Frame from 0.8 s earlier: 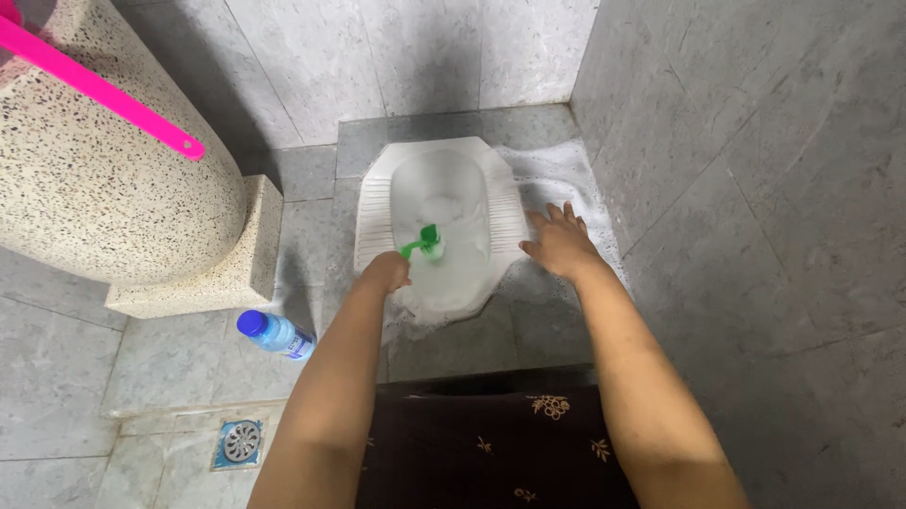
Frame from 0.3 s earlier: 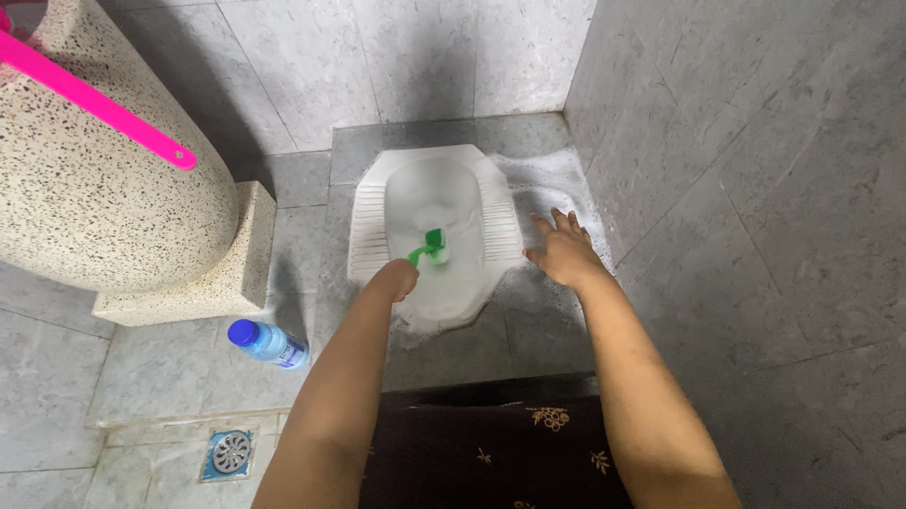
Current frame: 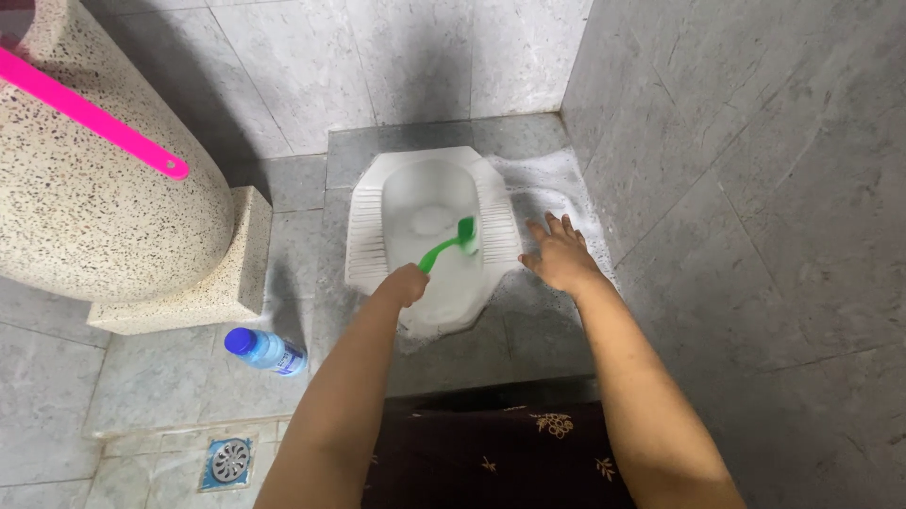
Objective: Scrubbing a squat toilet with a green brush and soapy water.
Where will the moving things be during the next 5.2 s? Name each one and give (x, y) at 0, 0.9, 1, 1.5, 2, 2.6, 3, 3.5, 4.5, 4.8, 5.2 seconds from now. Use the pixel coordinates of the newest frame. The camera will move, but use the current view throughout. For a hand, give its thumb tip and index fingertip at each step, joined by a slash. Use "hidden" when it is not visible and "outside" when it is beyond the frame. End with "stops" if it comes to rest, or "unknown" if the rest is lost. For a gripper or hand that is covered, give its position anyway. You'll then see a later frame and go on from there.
green toilet brush: (447, 245) (437, 257) (431, 273) (423, 281) (399, 252) (414, 261) (401, 236) (402, 237) (431, 246) (443, 238) (446, 237)
left hand: (430, 278)/(421, 288) (408, 288)/(403, 294) (394, 297)/(388, 305) (383, 295)/(391, 273) (368, 275)/(375, 259) (385, 274)/(388, 268) (384, 264)/(384, 258) (384, 266)/(380, 264) (410, 274)/(408, 279) (417, 262)/(414, 272) (421, 272)/(414, 275)
right hand: (521, 261)/(530, 220) (488, 251)/(494, 214) (485, 252)/(489, 215) (477, 249)/(482, 211) (477, 250)/(480, 213) (495, 254)/(503, 218) (508, 256)/(518, 221) (515, 252)/(525, 219) (533, 266)/(540, 233) stops

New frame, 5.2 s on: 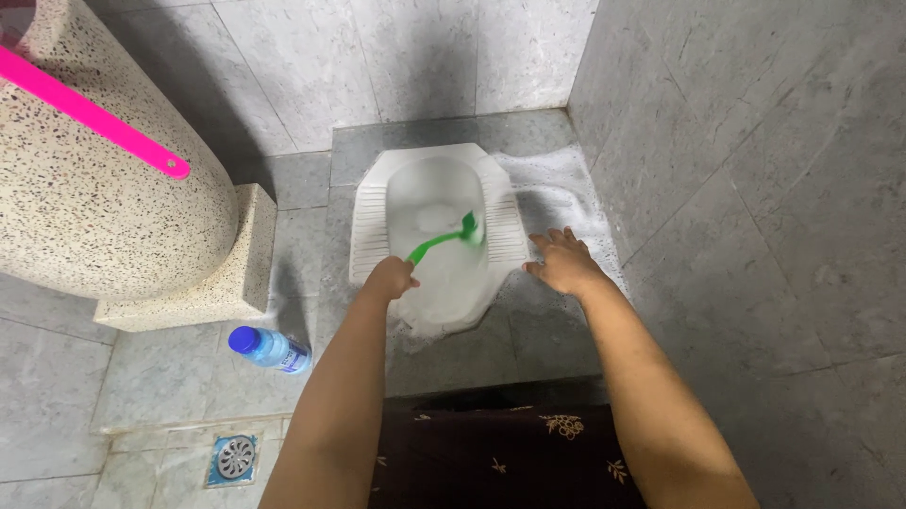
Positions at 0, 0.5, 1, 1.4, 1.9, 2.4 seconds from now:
green toilet brush: (444, 238) (432, 255) (440, 256) (418, 254) (402, 243) (426, 250)
left hand: (419, 273)/(412, 275) (396, 271)/(394, 270) (407, 279)/(409, 271) (395, 270)/(396, 261) (383, 266)/(378, 266) (406, 268)/(395, 278)
right hand: (525, 267)/(533, 234) (501, 259)/(509, 224) (505, 255)/(514, 220) stops

